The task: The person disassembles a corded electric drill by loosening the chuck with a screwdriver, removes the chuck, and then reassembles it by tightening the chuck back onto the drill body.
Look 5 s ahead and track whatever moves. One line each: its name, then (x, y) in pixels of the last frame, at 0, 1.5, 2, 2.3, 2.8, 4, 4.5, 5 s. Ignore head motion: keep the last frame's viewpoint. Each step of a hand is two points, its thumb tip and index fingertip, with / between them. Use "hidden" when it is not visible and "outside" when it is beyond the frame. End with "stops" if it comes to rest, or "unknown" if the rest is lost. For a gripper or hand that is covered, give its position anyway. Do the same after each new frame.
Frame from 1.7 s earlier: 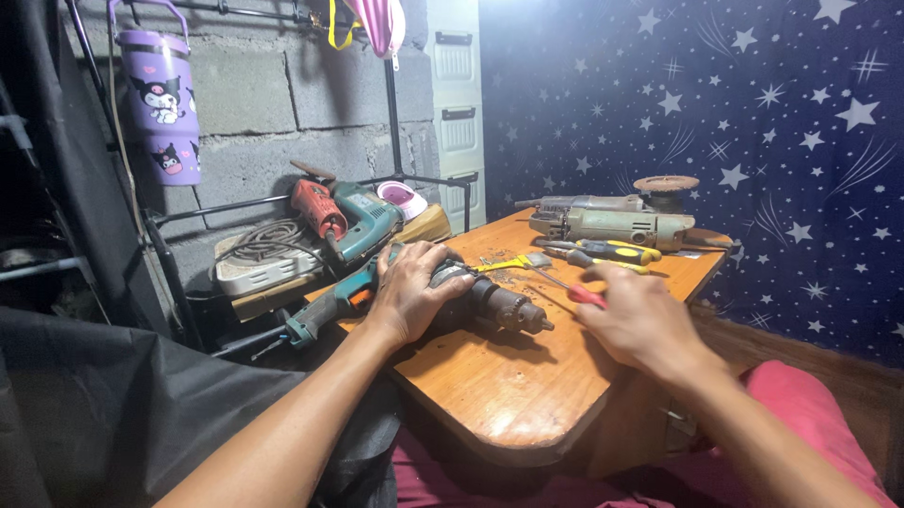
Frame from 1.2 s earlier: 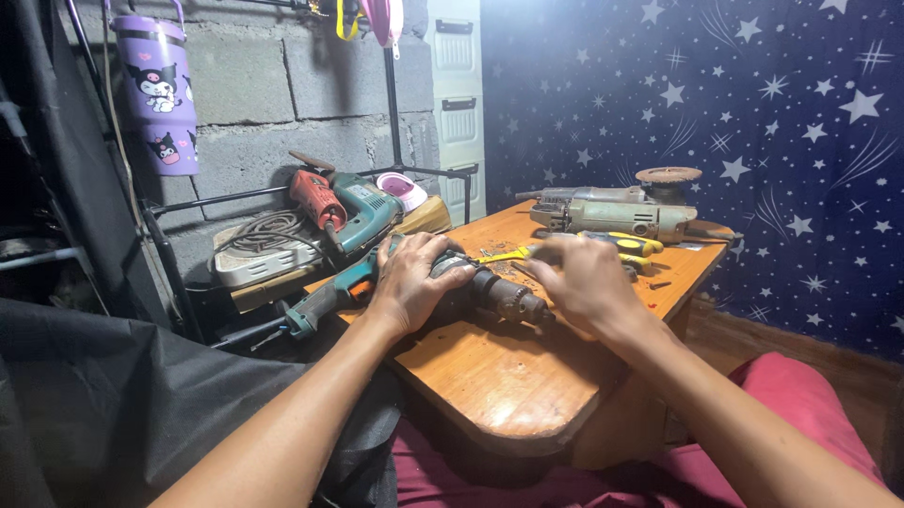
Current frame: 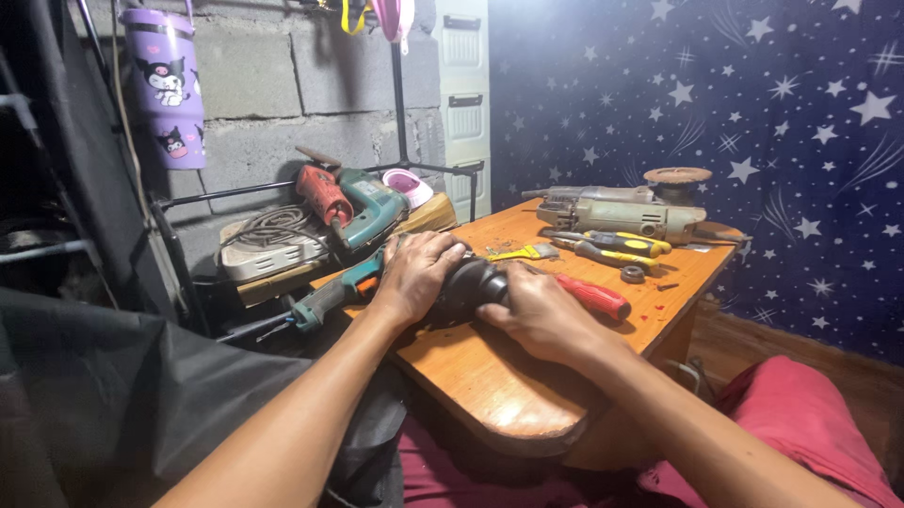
drill chuck with black gear housing: (483, 289) (524, 275) (537, 305) (535, 304) (536, 307) (503, 307) stops
small dark metal ring: (633, 274) (633, 274) (597, 259) (576, 251) (544, 238) hidden hidden hidden
left hand: (459, 250)/(460, 245) (501, 245)/(487, 256) (516, 280)/(521, 275) (524, 286)/(524, 274) (524, 291)/(513, 277) (521, 298)/(518, 283) (520, 294)/(499, 276) (515, 290)/(521, 296)
right hand: (478, 308)/(504, 286) (515, 292)/(519, 271) (609, 258)/(619, 246) (612, 278)/(615, 259) (551, 237)/(536, 234) (509, 235)/(486, 250) (525, 236)/(508, 249) (524, 234)/(499, 259)

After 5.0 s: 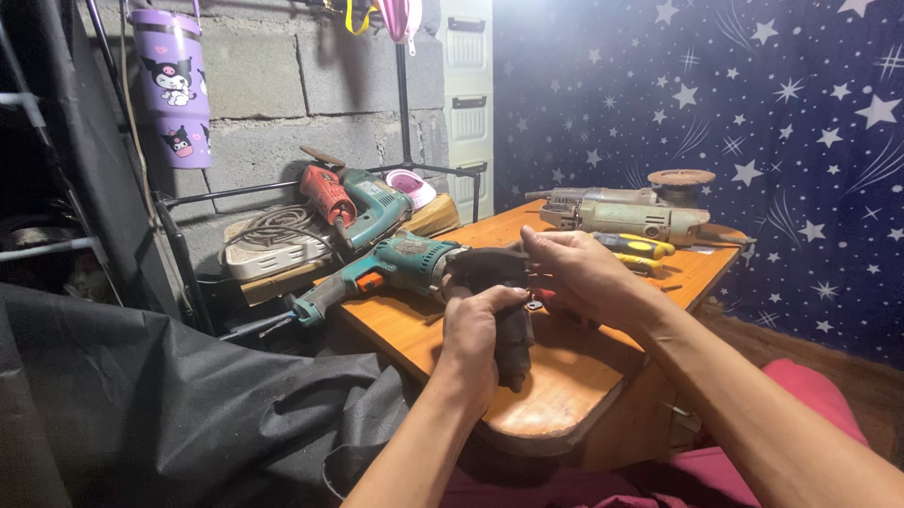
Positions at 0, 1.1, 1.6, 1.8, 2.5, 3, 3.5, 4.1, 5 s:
drill chuck with black gear housing: (503, 309) (504, 275) (482, 280) (480, 280) (479, 279) (480, 280) (483, 281) (500, 299) (514, 308)
left hand: (520, 289)/(526, 295) (457, 294)/(465, 290) (423, 244)/(422, 231) (424, 252)/(423, 239) (425, 252)/(422, 239) (435, 249)/(427, 237) (455, 256)/(448, 237) (442, 250)/(447, 236) (447, 298)/(444, 234)
right hand: (529, 233)/(503, 259) (514, 293)/(527, 296) (493, 292)/(510, 299) (489, 292)/(518, 296) (488, 292)/(512, 296) (488, 295)/(515, 286) (490, 293)/(511, 286) (504, 312)/(534, 307) (524, 279)/(517, 270)

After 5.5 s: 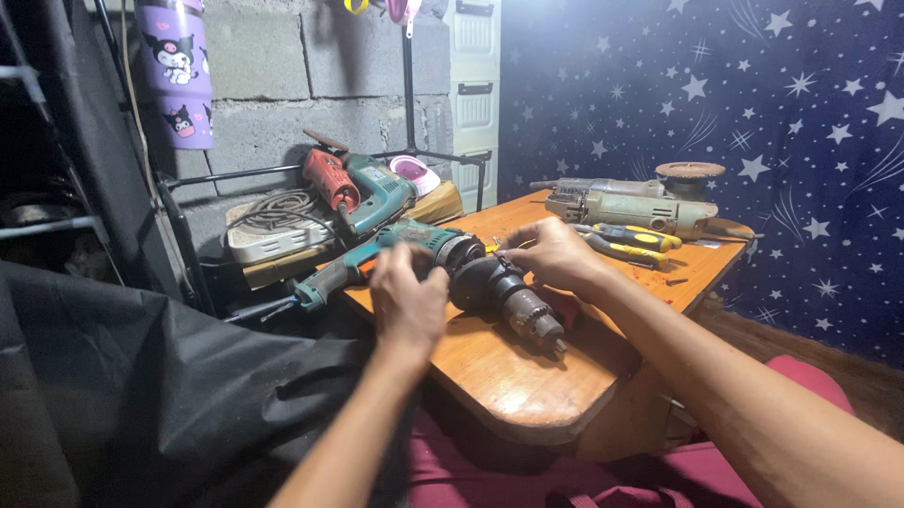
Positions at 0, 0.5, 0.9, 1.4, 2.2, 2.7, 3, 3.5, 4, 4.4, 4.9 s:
drill chuck with black gear housing: (510, 296) (521, 303) (520, 302) (512, 310) (512, 310) (512, 310) (494, 288) (483, 276) (477, 268) stops
left hand: (445, 271)/(430, 252) (492, 310)/(479, 285) (482, 304)/(469, 280) (448, 284)/(439, 282) (451, 266)/(435, 258) (451, 265)/(443, 237) (447, 265)/(440, 238) (452, 263)/(442, 240) (448, 254)/(443, 240) (458, 262)/(436, 234) (465, 285)/(457, 232)
right hand: (508, 258)/(507, 258) (491, 242)/(491, 247) (474, 261)/(478, 248) (458, 260)/(472, 249) (460, 253)/(473, 246) (486, 234)/(487, 234) (484, 295)/(529, 311) (483, 297)/(513, 283) (479, 285)/(502, 273) (475, 284)/(495, 268) (473, 290)/(478, 245)

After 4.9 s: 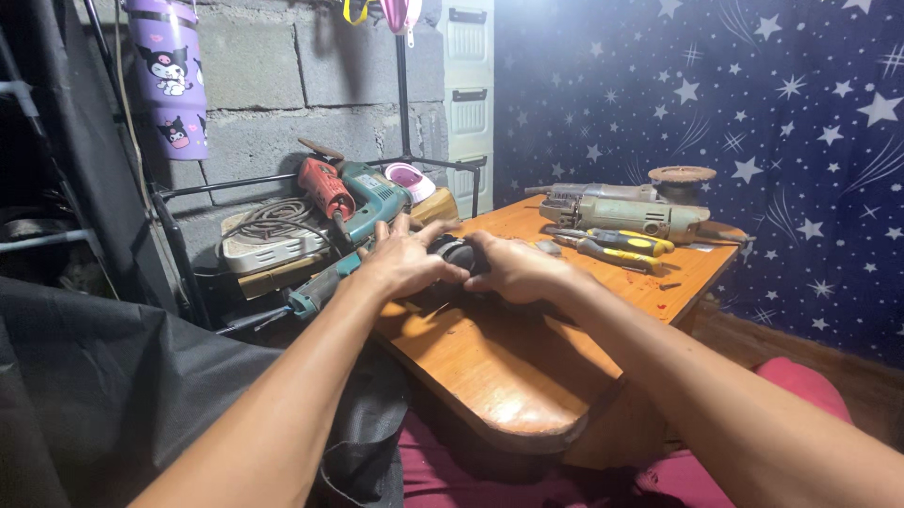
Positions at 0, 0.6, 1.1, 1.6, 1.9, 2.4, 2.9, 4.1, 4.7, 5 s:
left hand: (460, 285)/(452, 231) (464, 281)/(457, 236) (463, 270)/(454, 237) (465, 278)/(443, 223) (462, 270)/(439, 226) (426, 249)/(440, 230) (431, 249)/(441, 229) (428, 282)/(442, 239) (435, 276)/(439, 219) (440, 264)/(443, 242)
right hand: (468, 290)/(473, 245) (466, 282)/(479, 251) (469, 276)/(483, 258) (465, 274)/(493, 267) (460, 272)/(484, 258) (458, 276)/(483, 266) (458, 279)/(480, 264) (464, 276)/(481, 262) stops

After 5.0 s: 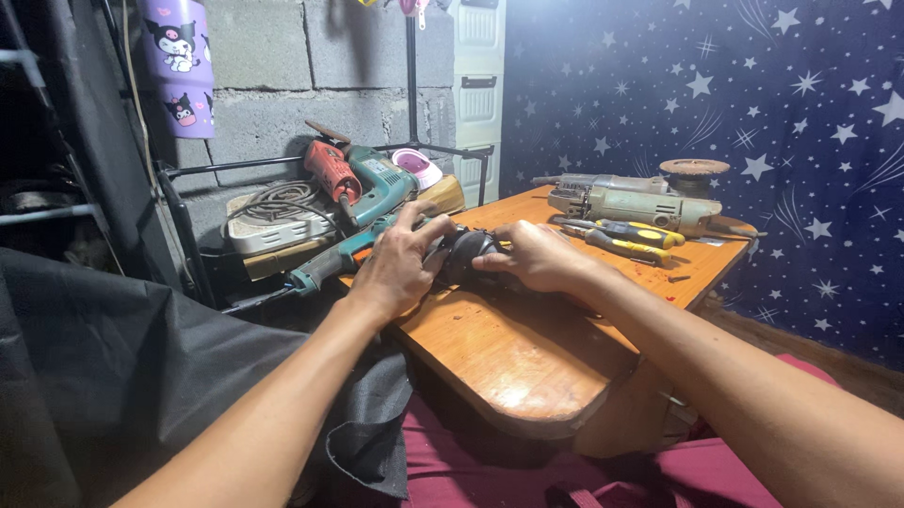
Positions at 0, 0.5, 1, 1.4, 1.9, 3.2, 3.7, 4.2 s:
left hand: (448, 253)/(452, 231) (444, 252)/(442, 246) (441, 244)/(432, 225) (442, 245)/(434, 214) (442, 251)/(434, 218) (444, 277)/(436, 217) (430, 262)/(442, 219) (436, 265)/(444, 218)
right hand: (474, 265)/(492, 252) (474, 267)/(490, 251) (474, 266)/(491, 250) (471, 268)/(486, 251) (471, 270)/(483, 253) (460, 263)/(472, 248) stops

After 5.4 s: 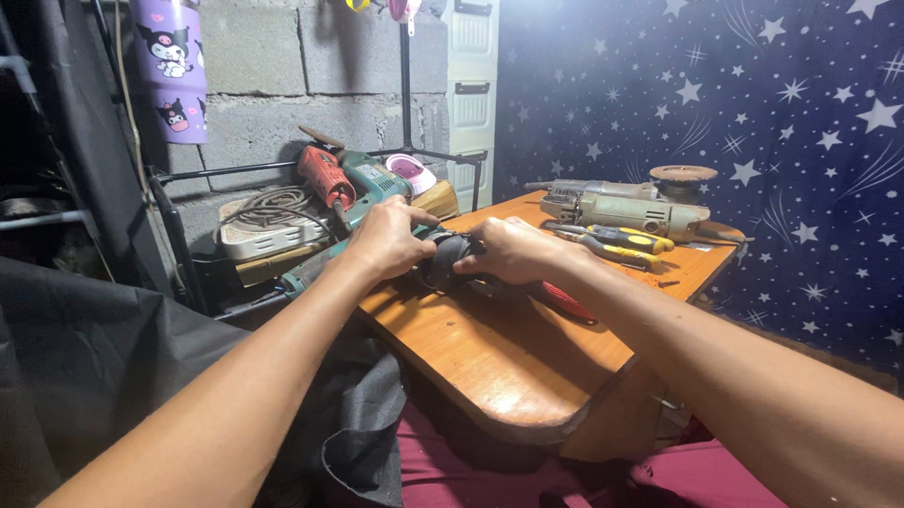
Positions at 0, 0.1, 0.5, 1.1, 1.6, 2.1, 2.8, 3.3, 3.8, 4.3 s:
teal corded drill body: (379, 251) (380, 252) (380, 249) (374, 232) (380, 244) stops
drill chuck with black gear housing: (458, 260) (459, 261) (459, 257) (456, 238) (456, 246) (454, 243) (454, 257) (451, 253) (455, 252) (460, 256)
left hand: (430, 251)/(434, 220) (431, 251)/(436, 221) (421, 256)/(431, 226) (442, 254)/(430, 214) (438, 262)/(417, 212) (438, 238)/(419, 215) (437, 237)/(426, 214) (454, 250)/(425, 217) (449, 246)/(426, 213) (447, 244)/(425, 211)
right hand: (460, 270)/(477, 257) (457, 272)/(471, 255) (456, 269)/(468, 252) (453, 253)/(471, 241) (447, 265)/(462, 249) (444, 261)/(460, 250) (448, 265)/(474, 251) (450, 262)/(467, 253) (451, 263)/(463, 246) (456, 242)/(467, 234)

